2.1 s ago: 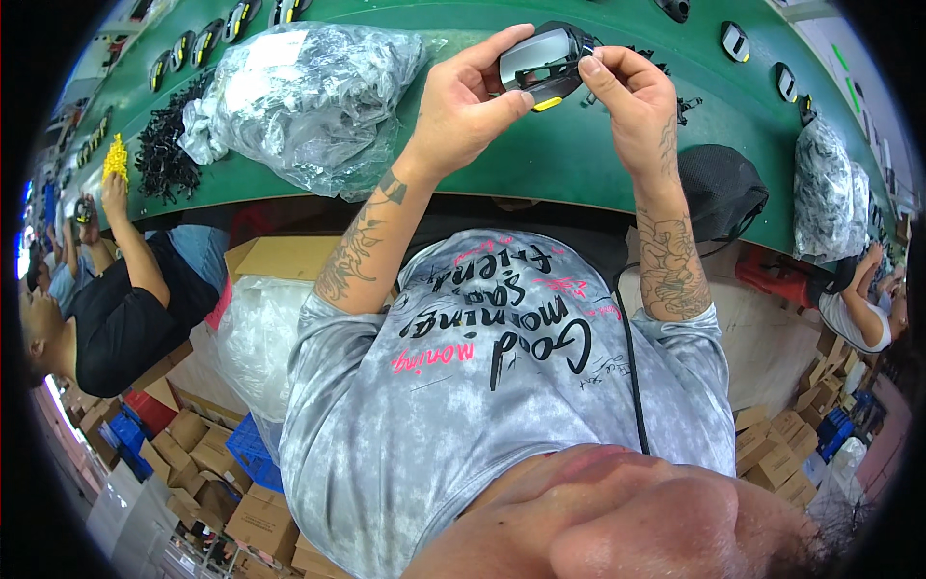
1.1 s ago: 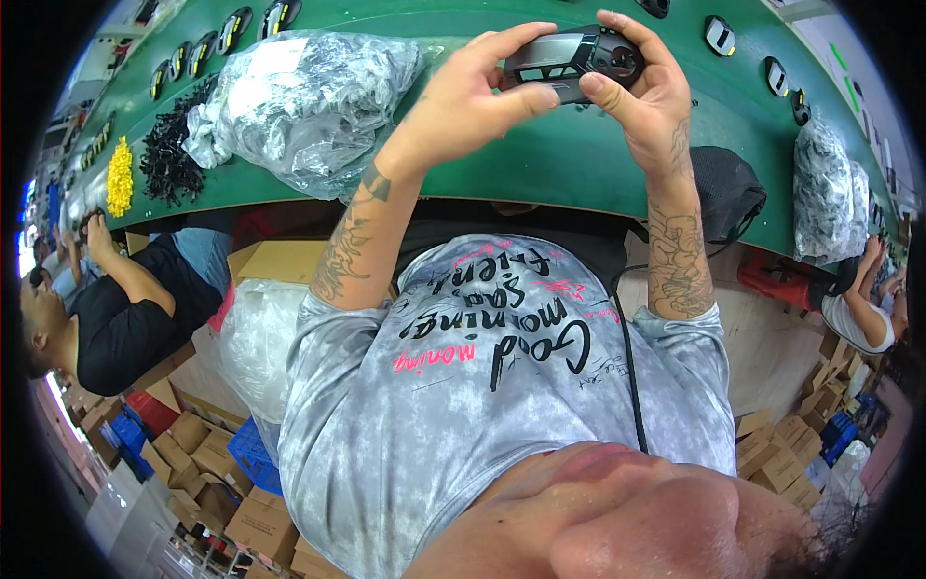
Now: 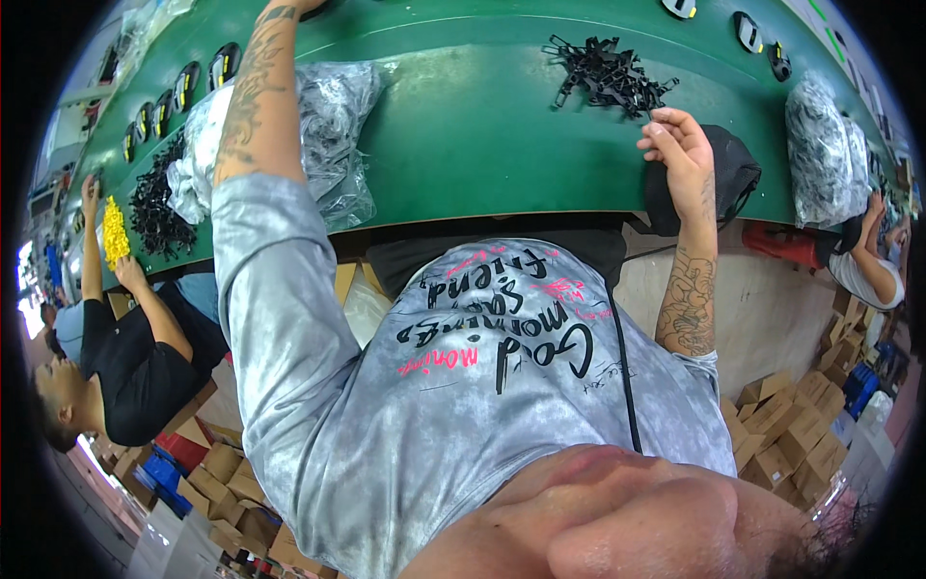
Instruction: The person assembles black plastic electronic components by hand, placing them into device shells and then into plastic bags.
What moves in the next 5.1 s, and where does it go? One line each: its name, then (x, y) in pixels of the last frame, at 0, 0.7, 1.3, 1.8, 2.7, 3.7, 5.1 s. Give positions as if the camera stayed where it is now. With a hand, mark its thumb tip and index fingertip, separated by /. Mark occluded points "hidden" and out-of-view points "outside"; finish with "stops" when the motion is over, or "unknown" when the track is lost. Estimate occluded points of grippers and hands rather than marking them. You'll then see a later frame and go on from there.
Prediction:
black and silver mouse shell: hidden (436, 87) (423, 129) (439, 108) (491, 103) hidden hidden
small black plastic insert: hidden (574, 76) (514, 92) (476, 98) (487, 101) hidden hidden
left hand: outside (402, 63)/(399, 59) (407, 134)/(402, 105) (437, 124)/(425, 72) (465, 104)/(466, 65) outside/(247, 6) (460, 114)/(453, 69)
right hand: (654, 123)/(649, 111) (587, 76)/(583, 67) (530, 91)/(533, 63) (503, 81)/(508, 76) (491, 104)/(533, 35) (639, 45)/(609, 28) (691, 3)/outside

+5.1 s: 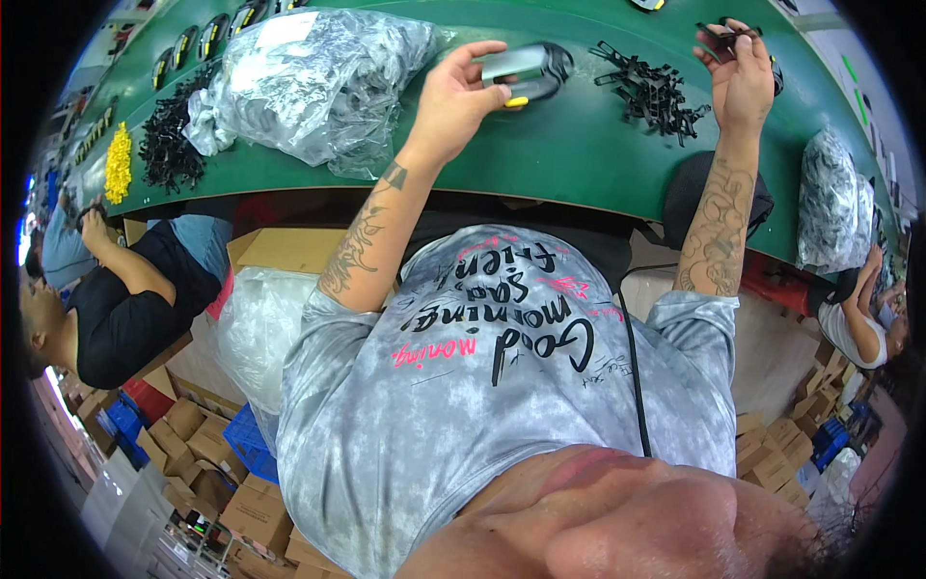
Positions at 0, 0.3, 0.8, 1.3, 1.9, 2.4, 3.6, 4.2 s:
black and silver mouse shell: (524, 74) (557, 77) (562, 64) (573, 64) (609, 62) hidden outside outside
black and silver mouse shell: outside outside outside outside outside outside (526, 79) (552, 89)
small black plastic insert: (723, 39) (550, 92) (551, 75) (558, 71) hidden hidden hidden hidden
small black plastic insert: hidden hidden hidden hidden hidden hidden (631, 82) (550, 94)
left hand: (508, 93)/(509, 50) (536, 95)/(541, 44) (543, 81)/(544, 38) (533, 67)/(545, 31) (566, 59)/(582, 11) outside (508, 88)/(508, 56) (535, 98)/(546, 56)
right hand: (739, 38)/(719, 19) (573, 95)/(570, 91) (579, 73)/(610, 32) (585, 77)/(600, 26) (649, 54)/(633, 39) (702, 141)/(704, 125) (658, 66)/(645, 45) (565, 95)/(570, 92)

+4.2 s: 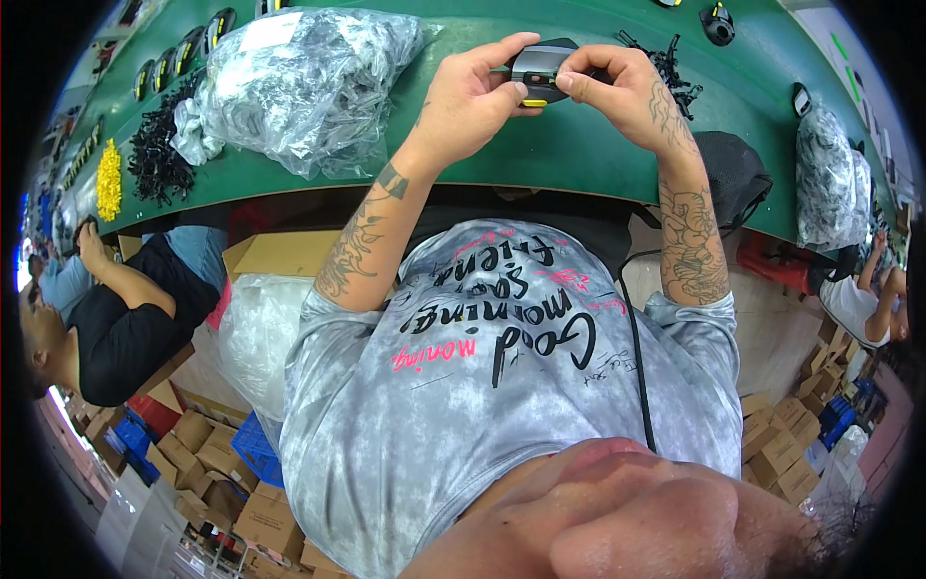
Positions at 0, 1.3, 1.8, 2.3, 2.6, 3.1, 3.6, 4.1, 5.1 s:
black and silver mouse shell: (546, 72) (576, 49) outside outside stops
black and silver mouse shell: hidden hidden outside outside outside (543, 50) (559, 68) (551, 45) (573, 63)
small black plastic insert: (543, 80) (563, 60) hidden hidden hidden hidden hidden hidden hidden
small black plastic insert: hidden hidden hidden (675, 39) (709, 43) (541, 64) (555, 74) (543, 56) (566, 72)
left hand: (527, 84)/(536, 41) (543, 57)/(553, 7) outside outside outside (515, 42)/(511, 17) (532, 82)/(543, 31) (533, 55)/(534, 16) (548, 76)/(569, 13)
right hand: (558, 79)/(562, 77) (609, 33)/(593, 19) (701, 101)/(699, 88) (662, 35)/(672, 42) (724, 37)/(708, 25) (574, 72)/(563, 69) (577, 67)/(590, 45) (575, 49)/(622, 10) (605, 42)/(582, 18)

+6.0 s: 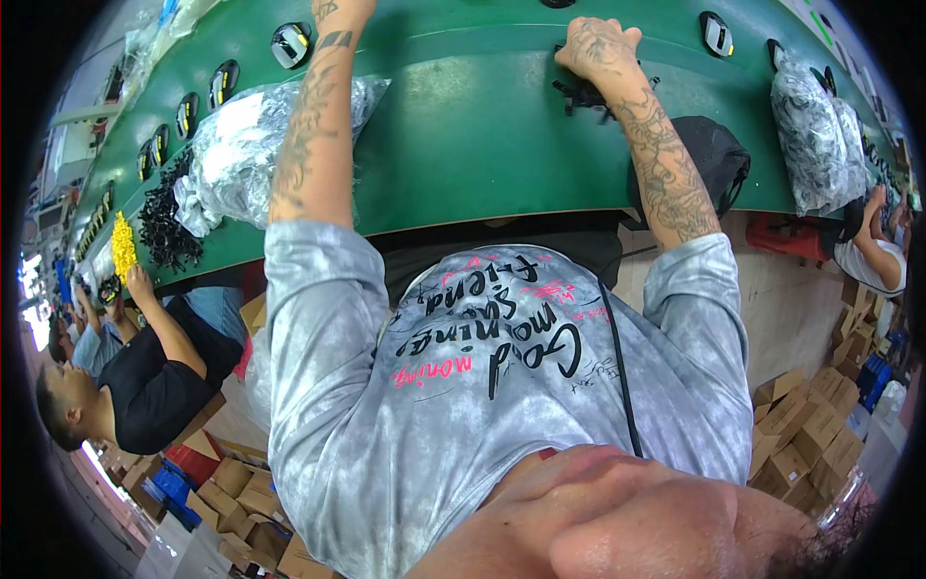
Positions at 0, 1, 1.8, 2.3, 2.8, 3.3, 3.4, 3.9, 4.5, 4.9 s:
black and silver mouse shell: hidden (471, 108) (456, 101) (456, 102) (458, 99) (503, 31) (453, 31) (207, 104) stops
black and silver mouse shell: hidden hidden hidden hidden hidden hidden hidden hidden (466, 109) (498, 94)
small black plastic insert: hidden (486, 116) (508, 89) (493, 92) (484, 81) hidden hidden hidden hidden hidden
small black plastic insert: hidden hidden hidden hidden hidden hidden hidden (570, 72) (588, 32) (509, 74)
left hand: outside (481, 125)/(484, 73) (482, 103)/(476, 54) (469, 97)/(467, 51) (462, 92)/(467, 46) (472, 46)/(459, 13) outside outside (460, 119)/(453, 81) (486, 100)/(481, 58)
right hand: (563, 39)/(575, 31) (502, 115)/(503, 110) (522, 77)/(542, 54) (502, 87)/(532, 30) (526, 83)/(542, 22) (597, 49)/(586, 32) (647, 53)/(634, 31) (586, 75)/(590, 76) (609, 36)/(601, 34) (540, 85)/(542, 84)

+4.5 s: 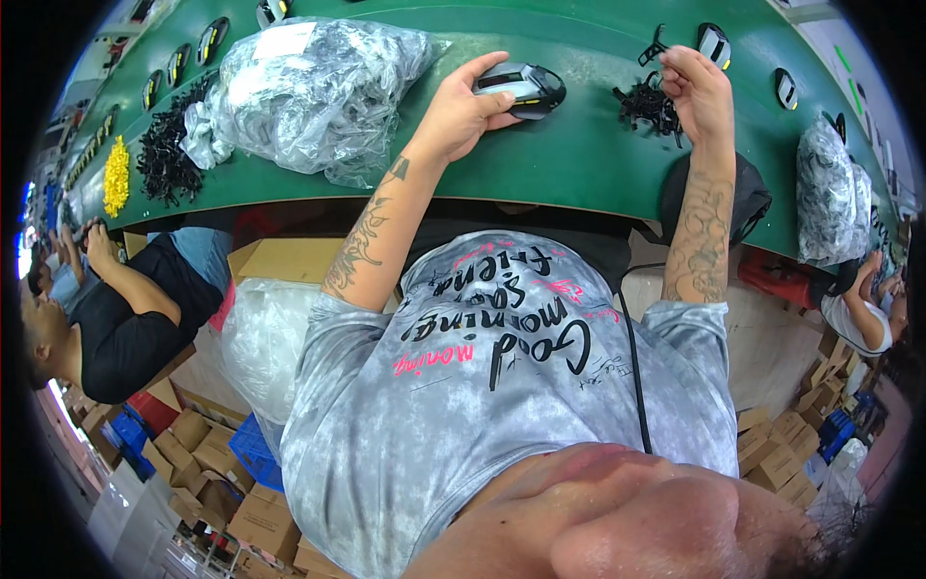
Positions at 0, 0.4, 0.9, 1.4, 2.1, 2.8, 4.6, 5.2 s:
black and silver mouse shell: (519, 90) (564, 82) (580, 75) (595, 79) (590, 77) hidden hidden hidden
black and silver mouse shell: hidden hidden hidden hidden hidden outside (553, 81) (561, 83)
small black plastic insert: (654, 46) (580, 66) (581, 77) (589, 90) (581, 84) hidden hidden hidden
left hand: (514, 98)/(510, 59) (554, 84)/(554, 43) (555, 95)/(560, 38) (573, 81)/(576, 41) (571, 108)/(585, 40) outside (545, 105)/(545, 50) (551, 87)/(548, 47)
right hand: (673, 55)/(665, 51) (609, 85)/(607, 84) (622, 92)/(623, 88) (599, 90)/(635, 53) (609, 65)/(608, 33) (713, 117)/(713, 122) (560, 77)/(588, 58) (566, 78)/(597, 48)

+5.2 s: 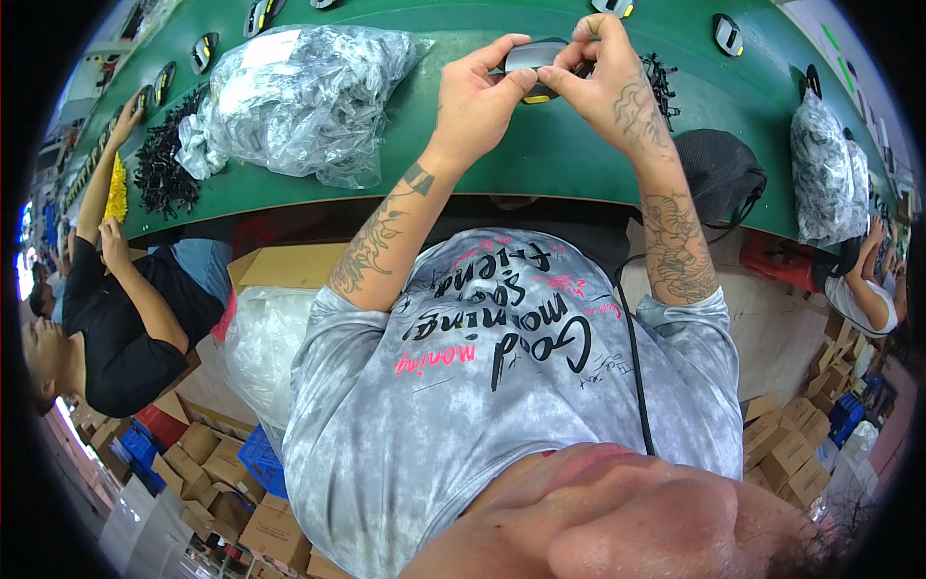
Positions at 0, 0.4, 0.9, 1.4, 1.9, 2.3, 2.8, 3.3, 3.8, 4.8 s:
black and silver mouse shell: (541, 69) (561, 52) (555, 60) (541, 50) (628, 60) outside (267, 19) stops
black and silver mouse shell: (613, 4) (613, 4) (613, 4) (613, 4) (613, 4) (613, 4) (677, 14) (498, 82) (533, 75) (547, 79)
small black plastic insert: (537, 77) (553, 63) (553, 64) (536, 60) (554, 76) hidden hidden hidden hidden hidden
small black plastic insert: hidden hidden hidden hidden hidden hidden (652, 63) (704, 50) (540, 78) (539, 99)
left hand: (535, 78)/(530, 38) (537, 59)/(536, 27) (538, 61)/(537, 25) (522, 54)/(528, 20) (555, 96)/(560, 30) outside (579, 6)/outside (496, 116)/(485, 59) (524, 107)/(520, 68) (533, 101)/(533, 67)
right hand: (549, 67)/(579, 36) (568, 54)/(588, 15) (556, 63)/(575, 21) (555, 60)/(578, 15) (587, 53)/(591, 27) (731, 87)/(729, 72) (664, 55)/(675, 59) (686, 48)/(699, 57) (558, 79)/(563, 58) (544, 96)/(582, 54)

